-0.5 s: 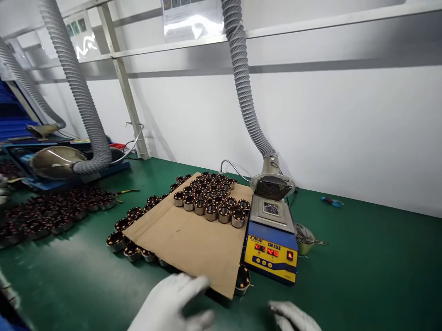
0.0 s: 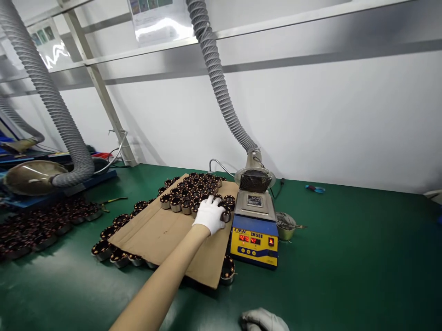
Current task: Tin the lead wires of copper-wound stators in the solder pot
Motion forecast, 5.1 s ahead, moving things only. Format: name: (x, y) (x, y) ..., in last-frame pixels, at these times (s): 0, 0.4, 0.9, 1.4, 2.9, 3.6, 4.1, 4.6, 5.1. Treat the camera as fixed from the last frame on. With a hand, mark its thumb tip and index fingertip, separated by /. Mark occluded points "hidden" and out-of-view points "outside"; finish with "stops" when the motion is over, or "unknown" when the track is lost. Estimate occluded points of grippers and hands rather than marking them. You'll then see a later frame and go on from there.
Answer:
copper-wound stator with steel casing: (225, 214) (220, 282) outside hidden outside outside outside stops
left hand: (225, 218)/(225, 212) (226, 285)/(226, 282) outside unknown

